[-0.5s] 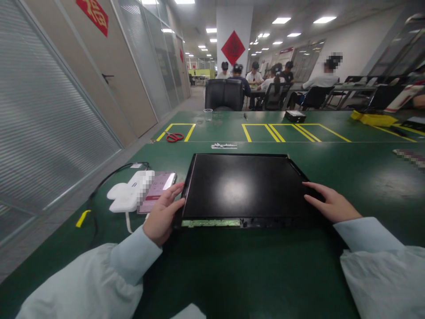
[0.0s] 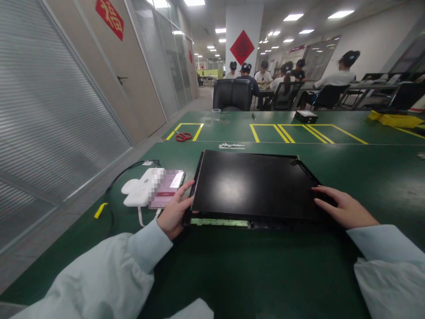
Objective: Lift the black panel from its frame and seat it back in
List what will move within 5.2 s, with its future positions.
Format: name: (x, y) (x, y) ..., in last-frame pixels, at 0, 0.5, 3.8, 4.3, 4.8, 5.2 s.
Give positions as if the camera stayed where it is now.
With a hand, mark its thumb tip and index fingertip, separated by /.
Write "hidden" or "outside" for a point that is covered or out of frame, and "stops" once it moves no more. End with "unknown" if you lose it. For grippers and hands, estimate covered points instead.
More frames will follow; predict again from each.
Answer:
black flat display panel: (254, 184) (253, 184) hidden (349, 164) (279, 174) (255, 183)
left hand: (201, 198)/(195, 181) (198, 203)/(207, 191) (207, 228)/(207, 193) (206, 218)/(204, 190) (186, 188)/(194, 179) (186, 191)/(189, 180)

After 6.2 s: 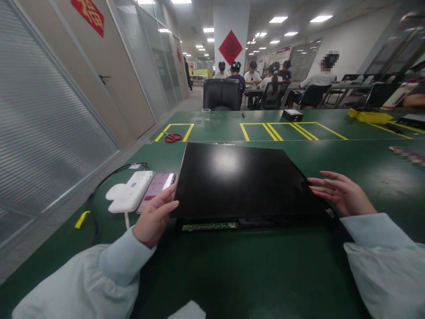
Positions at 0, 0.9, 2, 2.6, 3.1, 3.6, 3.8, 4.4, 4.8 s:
left hand: (182, 199)/(184, 182) (185, 200)/(187, 185) (191, 204)/(195, 187) (197, 202)/(200, 188) (197, 203)/(197, 186) (196, 203)/(196, 186) (196, 203)/(195, 186) (194, 204)/(192, 188) (194, 209)/(193, 194)
right hand: (322, 183)/(321, 173) (320, 184)/(318, 177) (322, 183)/(322, 177) (317, 181)/(317, 178) (310, 184)/(311, 181) unknown

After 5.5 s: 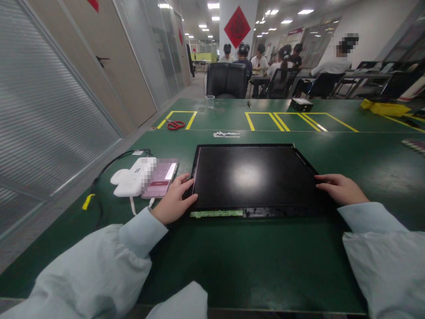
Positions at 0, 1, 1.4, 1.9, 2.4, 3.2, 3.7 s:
left hand: (197, 195)/(199, 182) (198, 207)/(201, 195) (198, 206)/(202, 195) (193, 192)/(199, 184) (193, 196)/(199, 182) (192, 187)/(190, 173) (193, 186)/(190, 169)

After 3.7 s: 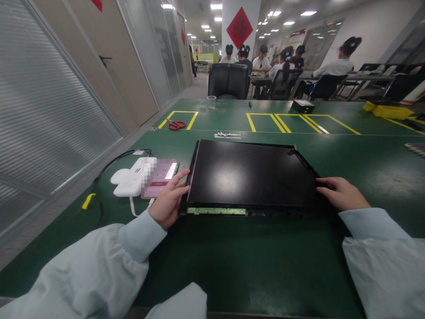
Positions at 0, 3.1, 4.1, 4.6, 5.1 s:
black flat display panel: (251, 174) hidden (355, 163) (332, 165) (304, 167)
left hand: (192, 187)/(190, 170) (205, 222)/(194, 176) (203, 221)/(195, 175) (202, 220)/(194, 175) (200, 205)/(191, 171)

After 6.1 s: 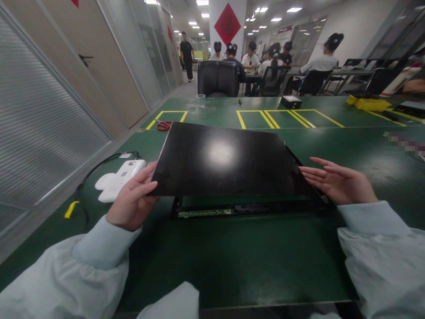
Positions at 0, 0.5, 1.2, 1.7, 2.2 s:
black flat display panel: (229, 160) (236, 167) (241, 171) stops
left hand: (163, 181)/(164, 162) (173, 186)/(175, 170) (187, 191)/(187, 176) (188, 190)/(190, 175) (185, 192)/(185, 176)
right hand: (322, 167)/(311, 160) (318, 168)/(316, 167) (311, 171)/(315, 172) (306, 175)/(307, 178) (306, 176)/(305, 179)

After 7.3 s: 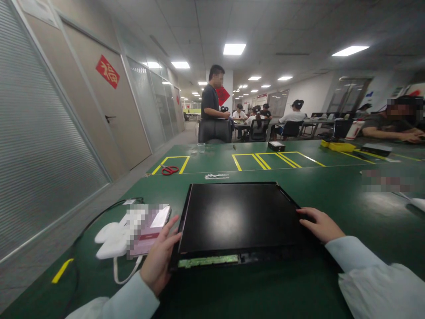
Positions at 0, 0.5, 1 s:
left hand: (186, 232)/(179, 215) (192, 237)/(192, 221) (188, 238)/(190, 220)

